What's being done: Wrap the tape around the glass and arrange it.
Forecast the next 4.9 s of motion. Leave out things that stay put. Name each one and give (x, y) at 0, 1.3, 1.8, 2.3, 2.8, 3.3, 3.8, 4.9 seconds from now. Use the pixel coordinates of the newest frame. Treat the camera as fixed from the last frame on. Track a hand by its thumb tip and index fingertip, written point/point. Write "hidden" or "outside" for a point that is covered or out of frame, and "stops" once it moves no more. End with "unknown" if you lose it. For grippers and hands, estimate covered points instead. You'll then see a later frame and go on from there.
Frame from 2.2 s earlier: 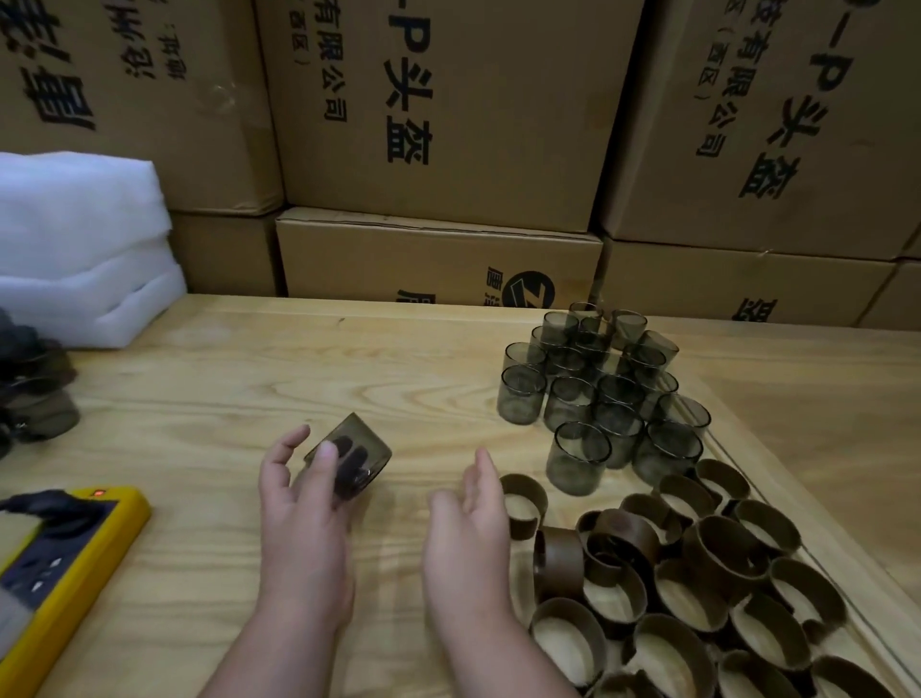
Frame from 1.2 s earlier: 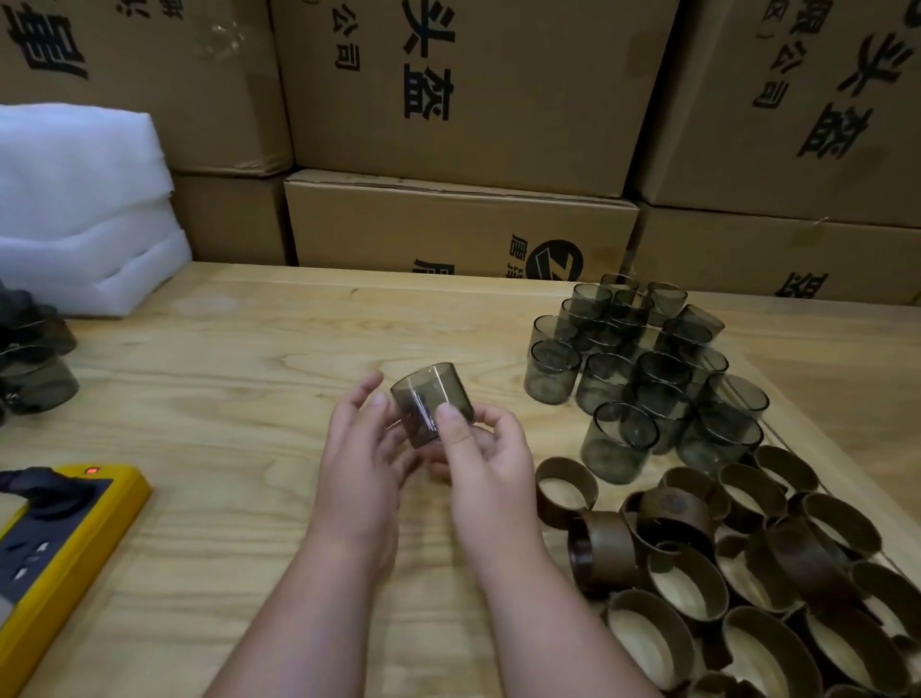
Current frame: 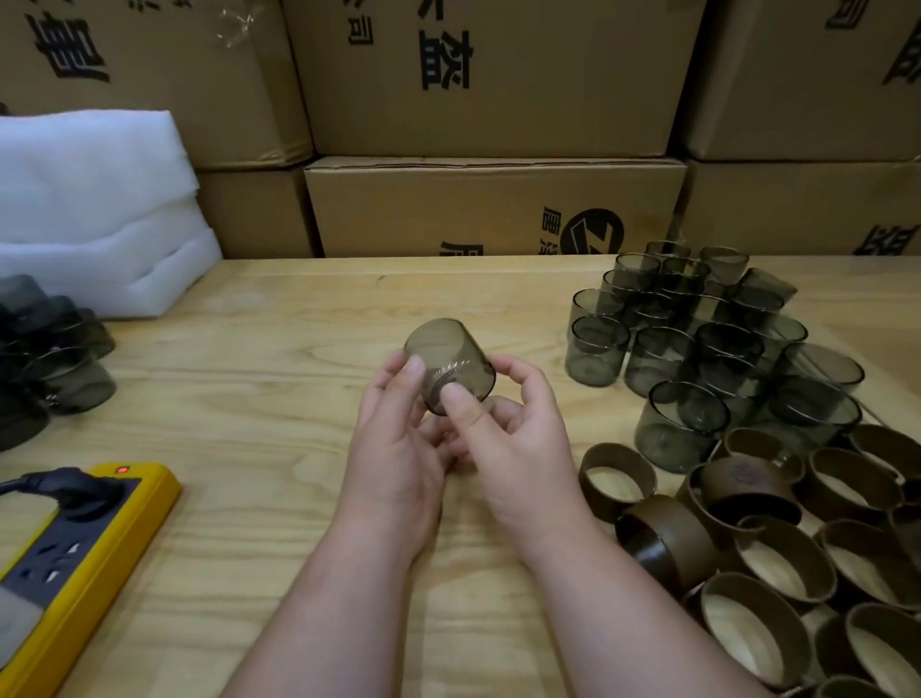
smoked glass cup: (449, 366) (439, 372) (422, 374) (440, 377) (466, 371) (468, 373) (457, 370) (477, 373)
left hand: (429, 360)/(431, 356) (416, 354)/(457, 360) (388, 345)/(446, 375) (411, 347)/(473, 380) (450, 356)/(459, 351) (438, 354)/(479, 372) (425, 350)/(485, 374) (497, 411)/(466, 335)
right hand: (444, 395)/(475, 363) (424, 401)/(464, 369) (457, 399)/(445, 384) (454, 392)/(455, 398) (471, 381)/(485, 386) (511, 377)/(494, 389) (434, 411)/(479, 374) (506, 366)/(474, 371)

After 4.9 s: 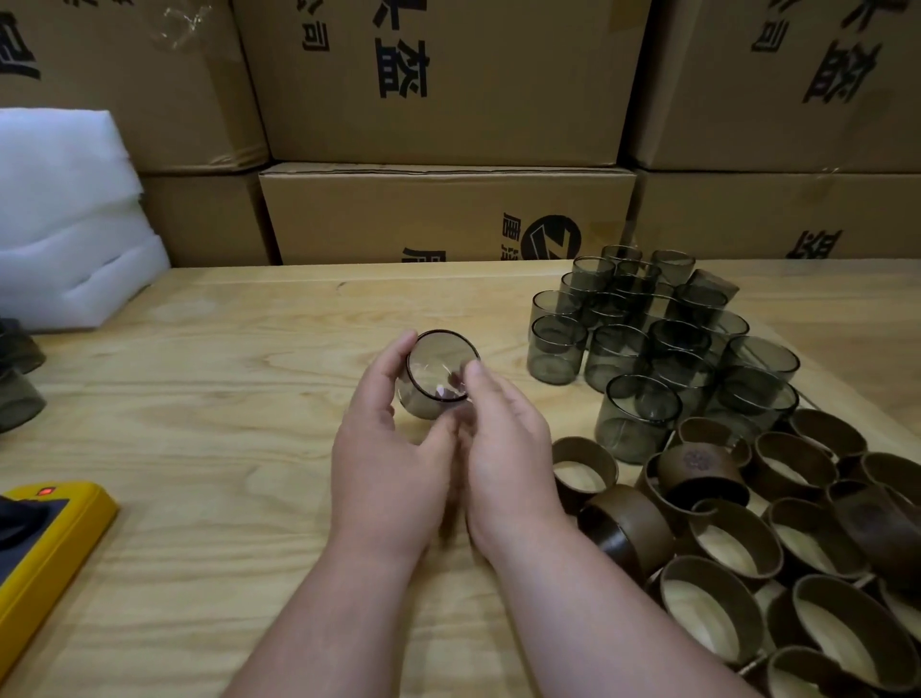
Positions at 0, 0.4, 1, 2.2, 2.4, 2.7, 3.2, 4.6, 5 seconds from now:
smoked glass cup: (437, 373) (444, 380) (428, 380) (439, 380) (461, 387) (438, 389) (435, 382) (439, 414) (457, 419)
left hand: (458, 410)/(424, 333) (399, 373)/(414, 344) (397, 360)/(428, 353) (401, 362)/(439, 368) (426, 362)/(466, 367) (421, 372)/(446, 366) (388, 362)/(422, 343) (471, 439)/(463, 398) (350, 394)/(391, 358)
right hand: (466, 365)/(435, 372) (468, 381)/(434, 365) (414, 387)/(439, 343) (382, 406)/(450, 358) (417, 378)/(463, 365) (492, 361)/(453, 370) (423, 382)/(443, 353) (449, 358)/(463, 367) (544, 395)/(528, 408)

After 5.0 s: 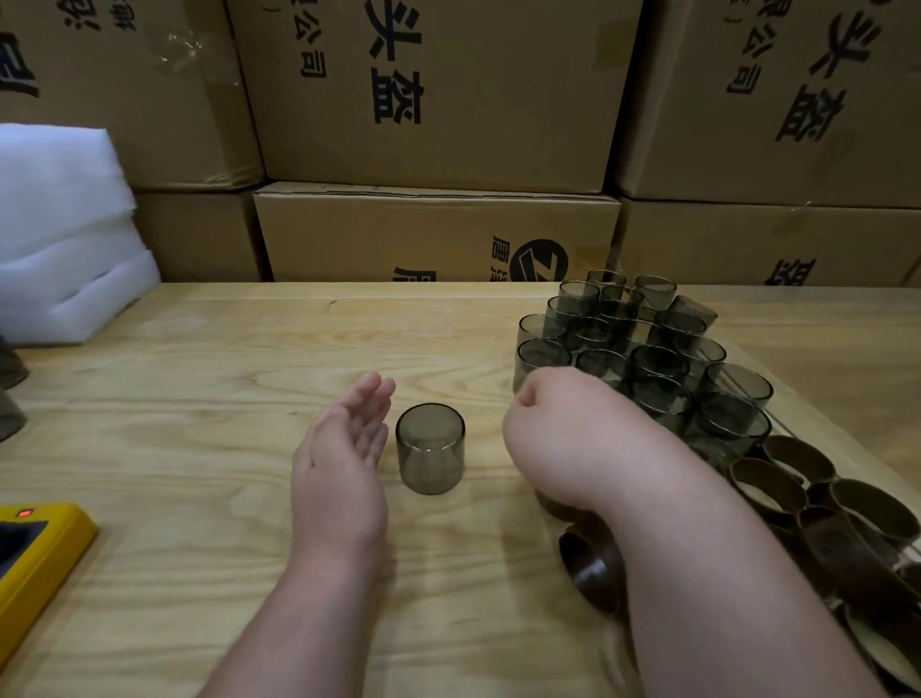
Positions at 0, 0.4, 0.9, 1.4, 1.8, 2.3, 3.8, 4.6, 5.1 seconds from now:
smoked glass cup: (430, 448) (430, 448) (430, 448) (430, 448) (430, 448) (430, 448) (430, 448) (456, 432) (412, 383)
brown tape band: (558, 508) (536, 449) (510, 380) (448, 388) (444, 375) (439, 386) (444, 415) (459, 425) (415, 384)
left hand: (337, 416)/(378, 381) (351, 394)/(401, 382) (464, 431)/(431, 377) (464, 443)/(443, 373) (441, 417)/(417, 385) (422, 405)/(416, 369) (431, 445)/(427, 395) (432, 416)/(440, 389) (382, 388)/(409, 383)
right hand: (526, 422)/(511, 434) (518, 469)/(528, 500) (479, 371)/(507, 331) (459, 357)/(470, 354) (429, 381)/(471, 340) (431, 405)/(456, 364) (463, 429)/(453, 381) (445, 447)/(466, 411) (456, 354)/(417, 366)

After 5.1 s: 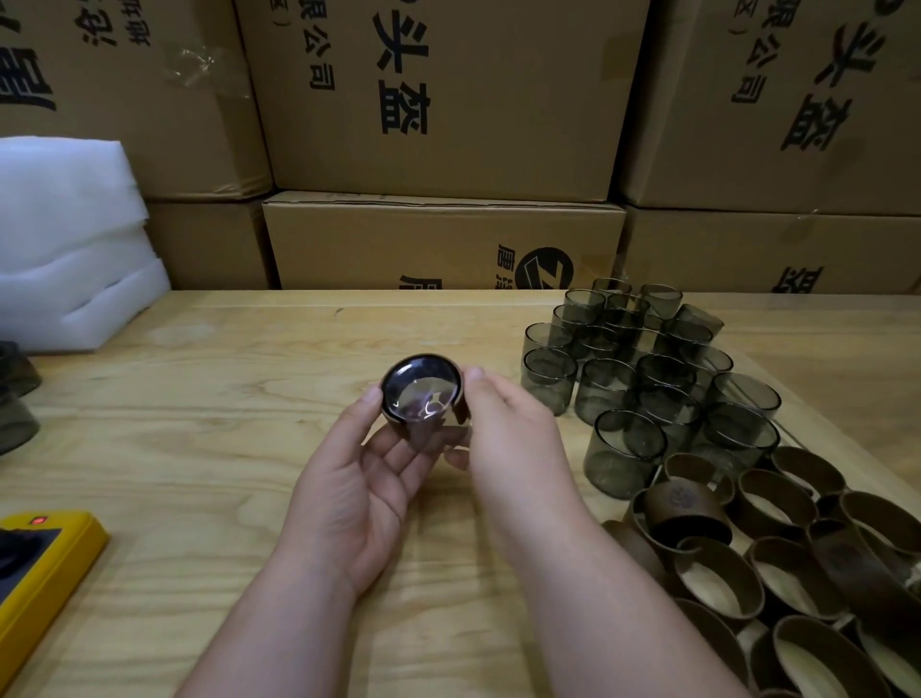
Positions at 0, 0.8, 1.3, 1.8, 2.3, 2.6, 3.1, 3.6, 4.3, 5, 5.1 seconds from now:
smoked glass cup: (423, 399) (444, 418) (443, 420) (436, 418) (404, 444) (410, 449) (396, 436) (426, 438) (397, 436) (370, 356) (368, 357)
brown tape band: (423, 394) (444, 420) (444, 421) (438, 419) (410, 419) (414, 424) (393, 427) (427, 432) (401, 444) (369, 363) (367, 364)
left hand: (390, 398)/(417, 393) (406, 412)/(430, 393) (407, 414)/(428, 389) (396, 422)/(404, 380) (372, 401)/(412, 391) (380, 408)/(409, 395) (406, 408)/(398, 371) (400, 402)/(422, 412) (414, 430)/(396, 439) (400, 371)/(369, 327) (403, 370)/(361, 323)
right hand: (463, 365)/(425, 376) (485, 396)/(443, 399) (486, 401)/(453, 389) (475, 400)/(431, 406) (426, 420)/(412, 403) (434, 424)/(410, 414) (421, 411)/(405, 383) (436, 409)/(419, 403) (454, 411)/(459, 396) (435, 430)/(443, 396) (434, 433)/(440, 398)

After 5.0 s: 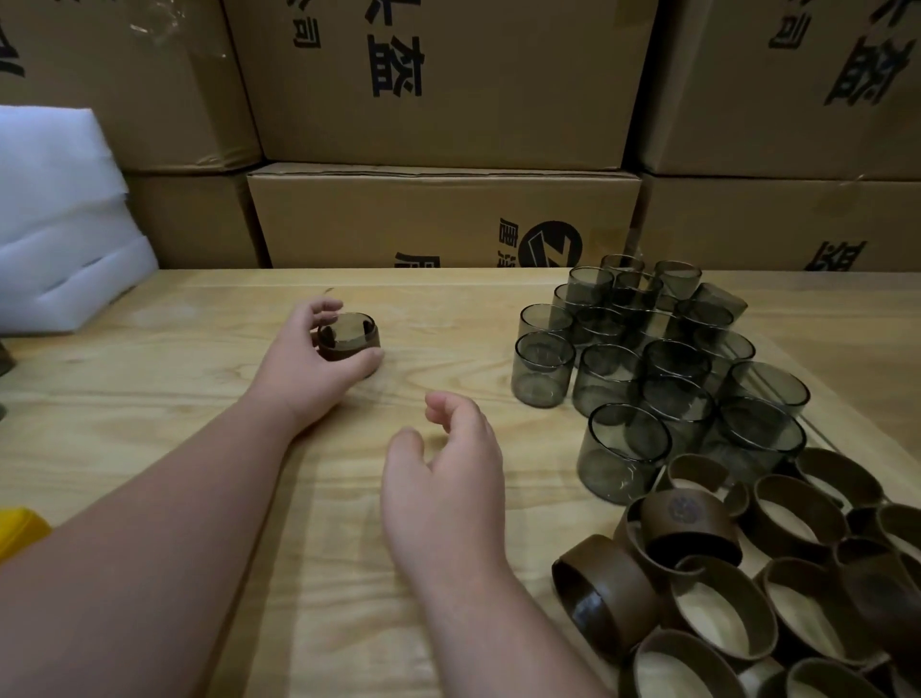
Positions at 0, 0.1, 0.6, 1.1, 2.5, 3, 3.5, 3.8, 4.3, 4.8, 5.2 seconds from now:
smoked glass cup: (623, 452) (623, 452) (623, 452) (623, 452) (623, 452) (623, 452) (623, 452) (623, 452) (604, 454) (325, 456) (374, 420)
brown tape band: hidden hidden hidden hidden outside outside (755, 666) (737, 570) stops
left hand: (381, 356)/(347, 308) (384, 355)/(340, 303) (354, 411)/(291, 380) unknown
right hand: (406, 425)/(418, 386) (404, 428)/(415, 388) (365, 509)/(392, 430) unknown

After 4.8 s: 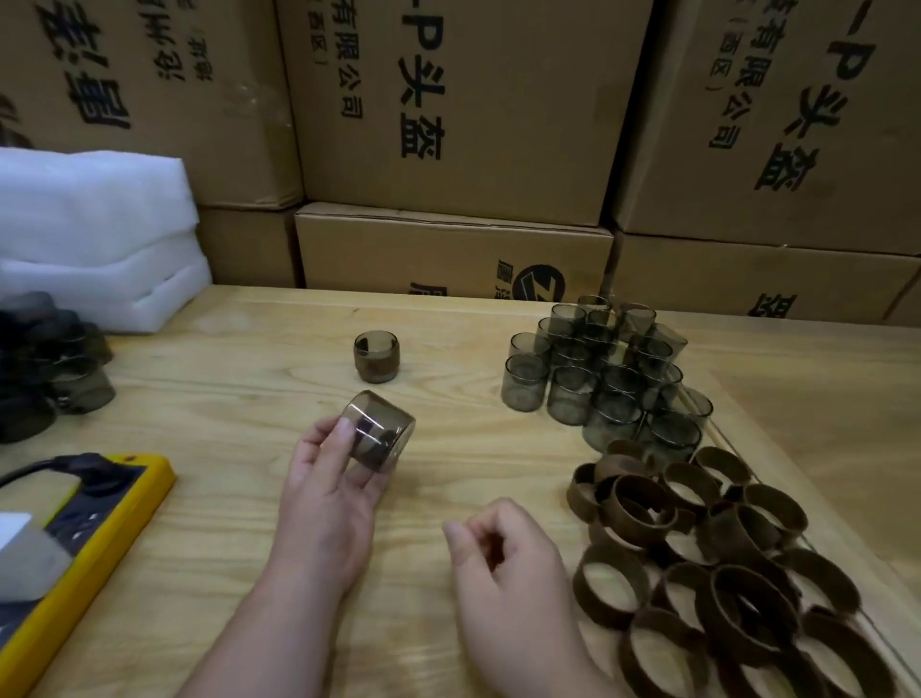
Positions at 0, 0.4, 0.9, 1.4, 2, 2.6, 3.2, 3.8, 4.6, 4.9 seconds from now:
smoked glass cup: (376, 429) (406, 410) (448, 410) (433, 405) (434, 418) (435, 418) (419, 410) (430, 422) (424, 417) (404, 412)
left hand: (349, 426)/(341, 422) (408, 402)/(377, 383) (371, 407)/(399, 386) (407, 401)/(443, 397) (412, 393)/(447, 400) (412, 401)/(447, 406) (394, 397)/(429, 397) (415, 402)/(449, 395) (398, 396)/(439, 394) (382, 396)/(421, 388)
right hand: (446, 524)/(467, 560) (423, 431)/(444, 385) (413, 433)/(460, 390) (408, 432)/(445, 390) (405, 427)/(444, 402) (468, 402)/(444, 398) (410, 415)/(415, 383) (460, 402)/(447, 420) (395, 433)/(434, 401) (418, 419)/(420, 390)

